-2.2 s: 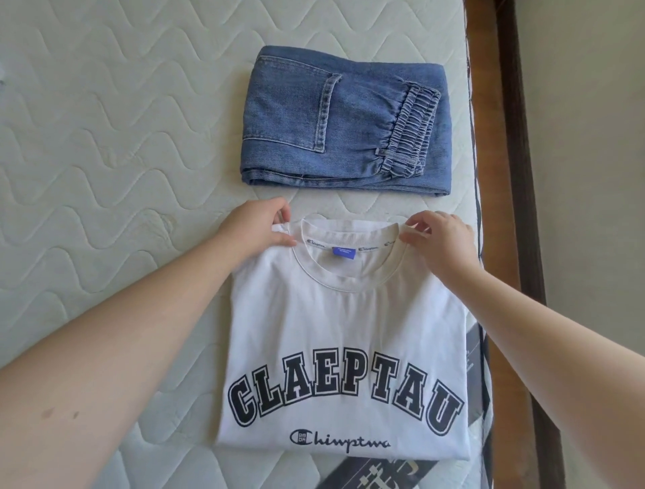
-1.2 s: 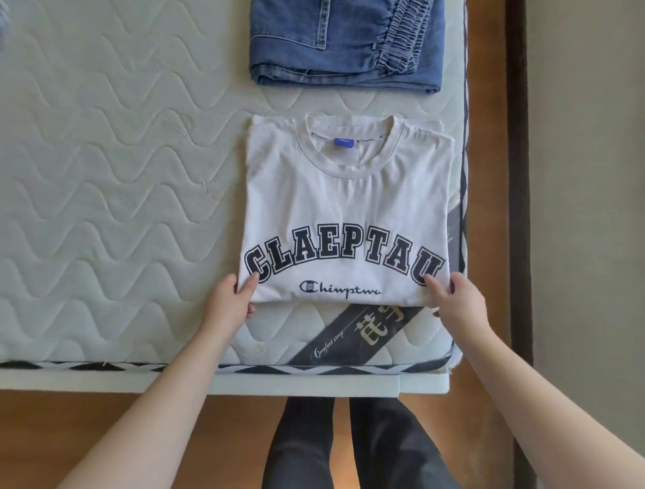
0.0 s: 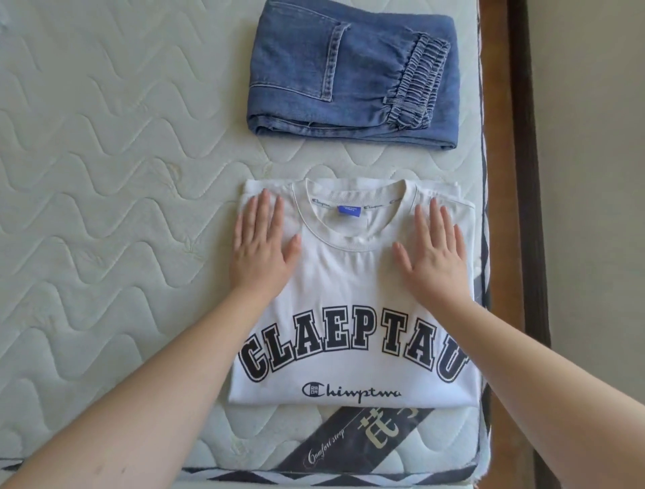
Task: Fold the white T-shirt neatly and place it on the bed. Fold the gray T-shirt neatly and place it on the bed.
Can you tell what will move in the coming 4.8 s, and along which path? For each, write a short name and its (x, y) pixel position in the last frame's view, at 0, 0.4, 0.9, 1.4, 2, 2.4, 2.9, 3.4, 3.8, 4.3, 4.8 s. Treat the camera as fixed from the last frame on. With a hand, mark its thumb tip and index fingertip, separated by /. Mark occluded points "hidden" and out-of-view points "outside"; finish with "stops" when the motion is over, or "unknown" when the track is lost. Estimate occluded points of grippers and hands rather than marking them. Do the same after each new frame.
left hand: (296, 236)/(278, 202) (299, 232)/(284, 193) (315, 243)/(296, 202) (324, 375)/(298, 333) (261, 457)/(247, 400) outside unknown
right hand: (398, 242)/(423, 205) (390, 228)/(408, 190) (397, 233)/(418, 196) (377, 383)/(392, 342) (418, 465)/(429, 412) outside unknown

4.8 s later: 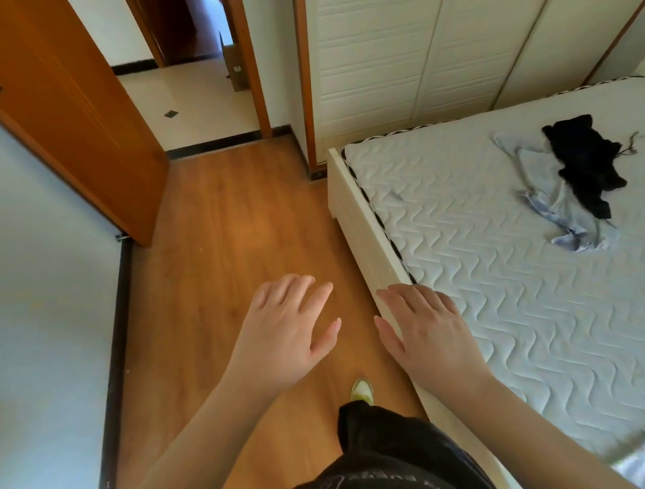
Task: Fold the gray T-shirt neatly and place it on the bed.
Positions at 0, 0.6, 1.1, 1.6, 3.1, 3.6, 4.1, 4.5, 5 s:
gray T-shirt with plaid collar: (551, 194) (551, 194) (551, 194) (551, 194) (551, 194) (551, 194) (543, 191) (512, 188) (466, 188)
left hand: (333, 318)/(321, 290) (311, 168)/(303, 161) (306, 107)/(309, 102) (375, 88)/(381, 85) (495, 139)/(508, 139) (509, 202)/(532, 193) (518, 199)/(518, 204) (443, 204)/(451, 200) (403, 189)/(401, 186)
right hand: (382, 314)/(385, 300) (344, 165)/(345, 164) (327, 115)/(335, 113) (394, 105)/(404, 97) (517, 145)/(538, 142) (521, 210)/(540, 201) (531, 213)/(530, 213) (463, 215)/(464, 211) (408, 220)/(426, 212)

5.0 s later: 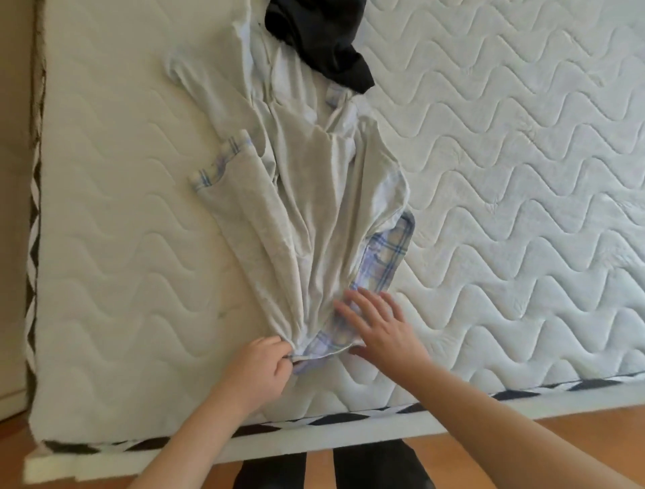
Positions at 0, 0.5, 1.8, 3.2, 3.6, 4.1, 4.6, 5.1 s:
gray T-shirt with plaid collar: (302, 187) (259, 219) hidden outside (286, 83) (259, 157) (249, 217) (249, 171)
left hand: (283, 356)/(279, 369) (199, 359)/(158, 381) unknown
right hand: (351, 351)/(343, 303) (384, 261)/(371, 272) unknown

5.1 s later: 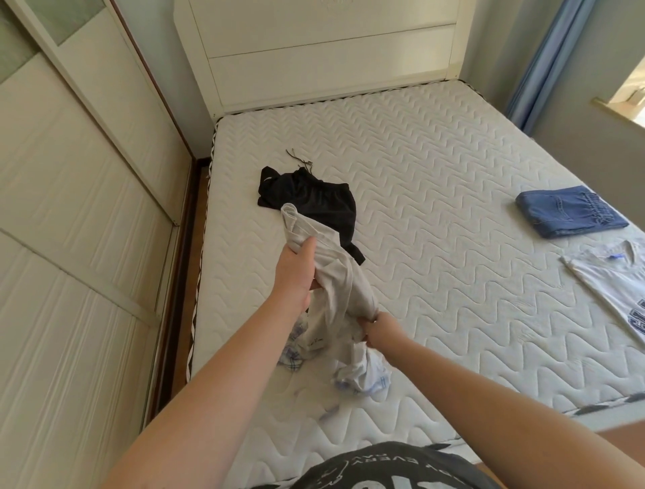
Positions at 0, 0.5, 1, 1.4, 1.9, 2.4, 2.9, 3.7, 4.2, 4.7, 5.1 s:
gray T-shirt with plaid collar: (335, 302) (347, 263) (354, 232) (350, 249) (332, 292) (328, 312) (322, 337) (332, 369) (322, 286) (315, 148) (333, 247)
left hand: (313, 236)/(311, 239) (266, 185)/(270, 189) (259, 126)/(257, 136) (283, 172)/(271, 166) (269, 262)/(262, 243) (238, 318)/(226, 315) (235, 327)/(220, 346) (240, 445)/(240, 450) (226, 240)/(224, 246) (127, 84)/(127, 91) (206, 271)/(211, 282)
right hand: (359, 318)/(360, 325) (401, 213)/(394, 222) (426, 163)/(439, 157) (467, 180)/(464, 187) (439, 251)/(436, 243) (453, 275)/(440, 267) (445, 306)/(442, 304) (438, 398)/(446, 404) (412, 198)/(411, 198) (479, 23)/(481, 34) (465, 228)/(463, 233)

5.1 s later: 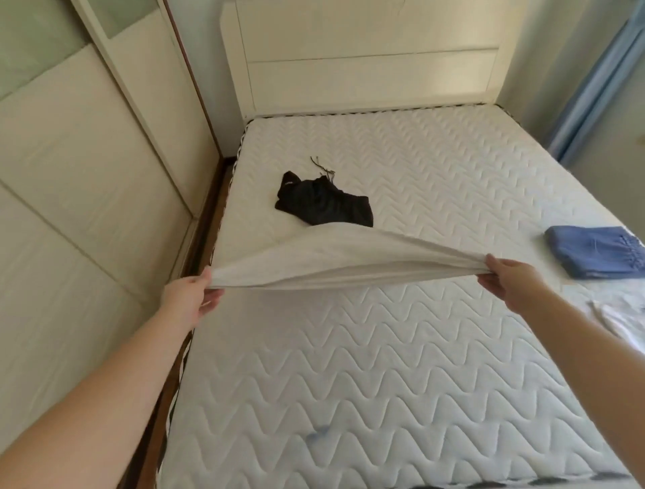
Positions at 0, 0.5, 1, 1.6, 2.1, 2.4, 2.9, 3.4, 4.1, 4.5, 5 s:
gray T-shirt with plaid collar: (343, 259) (342, 343) (345, 355) (345, 361) (346, 365) (346, 365) (338, 361) (353, 357) (361, 354) (355, 353) (346, 364)
left hand: (208, 268)/(212, 281) (235, 453)/(233, 459) outside outside (327, 393)/(327, 391) (368, 344)/(367, 340) (396, 310)/(394, 298) (441, 285)/(417, 283) (445, 287)/(446, 287) (439, 285)/(440, 280) (347, 304)/(350, 294)
right hand: (486, 257)/(483, 262) (466, 458)/(468, 464) (474, 481)/(478, 488) (469, 488)/outside (444, 399)/(446, 397) (443, 347)/(441, 345) (430, 302)/(441, 305) (441, 324)/(442, 325) (451, 327)/(452, 329) (450, 320)/(454, 324) (384, 315)/(383, 304)

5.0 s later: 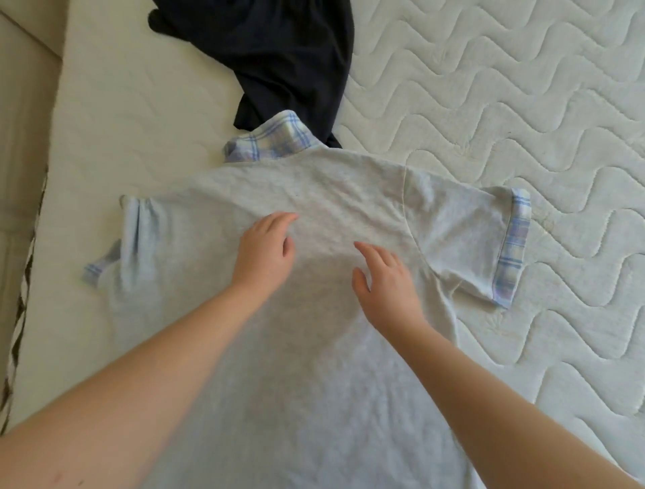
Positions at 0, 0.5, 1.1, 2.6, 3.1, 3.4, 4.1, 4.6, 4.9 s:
gray T-shirt with plaid collar: (292, 338) (292, 338) (258, 324) (206, 317) (288, 314) (304, 313) stops
left hand: (284, 243)/(292, 220) (137, 271)/(130, 247) (87, 269)/(83, 271) (83, 272)/(57, 260) (177, 192)/(175, 191) (144, 192)/(155, 172) (275, 220)/(273, 188) (354, 203)/(355, 171) (355, 203)/(356, 171)
right hand: (357, 269)/(358, 241) (225, 277)/(229, 247) (107, 231)/(109, 203) (166, 173)/(171, 167) (213, 168)/(218, 164) (216, 163)/(196, 147) (315, 204)/(338, 162) (354, 209)/(386, 168) (467, 199)/(491, 173)

